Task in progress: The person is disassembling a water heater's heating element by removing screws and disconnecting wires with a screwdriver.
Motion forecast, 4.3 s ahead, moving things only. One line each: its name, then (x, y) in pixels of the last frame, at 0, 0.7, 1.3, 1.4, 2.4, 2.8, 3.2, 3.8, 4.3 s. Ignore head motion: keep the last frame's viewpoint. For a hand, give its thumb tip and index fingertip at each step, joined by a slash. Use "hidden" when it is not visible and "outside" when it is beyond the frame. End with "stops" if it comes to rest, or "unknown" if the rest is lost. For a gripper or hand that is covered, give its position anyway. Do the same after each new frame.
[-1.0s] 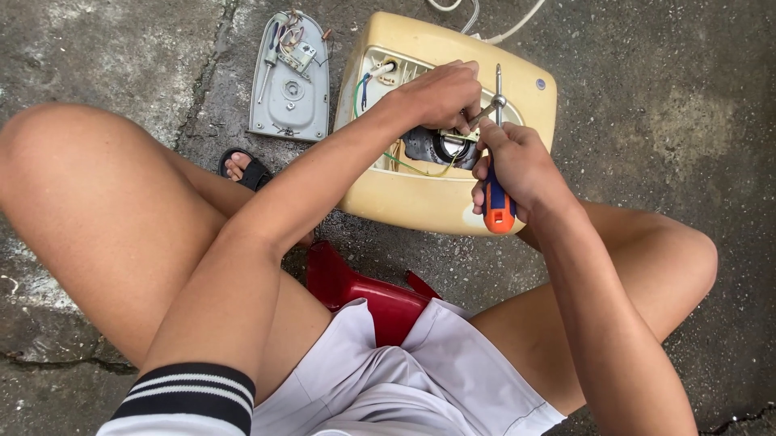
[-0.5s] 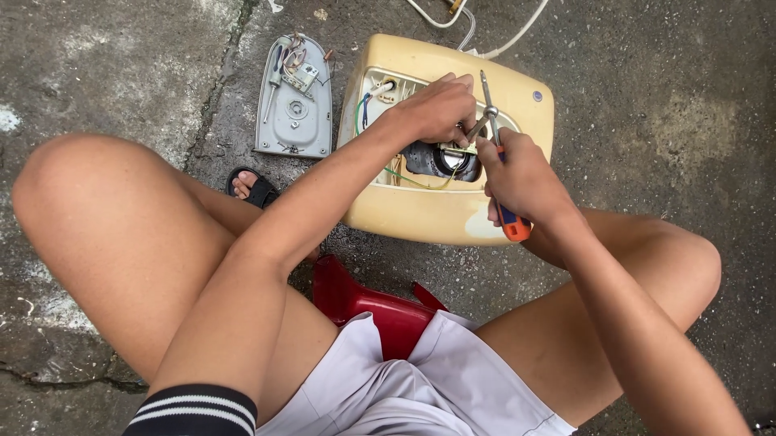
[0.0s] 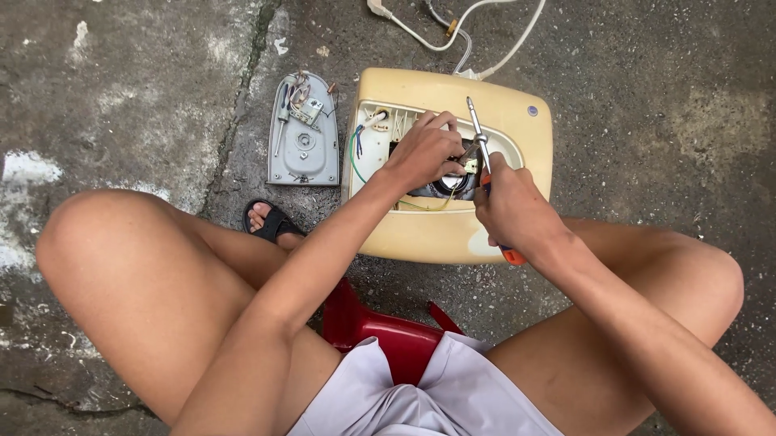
screwdriver with orange and blue handle: (490, 184) (494, 179) (498, 166) (497, 167) (505, 177) (522, 182) (515, 174) (470, 166) (479, 163)
metal tubular socket wrench: (474, 147) (465, 152) (462, 156) (465, 158) (477, 149) (490, 149) (490, 144) (474, 134) (473, 134)
left hand: (463, 171)/(455, 164) (458, 168)/(452, 164) (465, 163)/(463, 160) (465, 164)/(463, 160) (472, 170)/(469, 168) (471, 171)/(471, 168) (471, 169)/(472, 166) (458, 147)/(458, 146) (463, 167)/(458, 149)
right hand: (485, 190)/(488, 189) (501, 194)/(499, 187) (515, 189)/(515, 183) (515, 189)/(515, 183) (484, 195)/(482, 185) (491, 182)/(489, 178) (482, 170)/(486, 171) (447, 157)/(450, 158) (465, 172)/(467, 172)

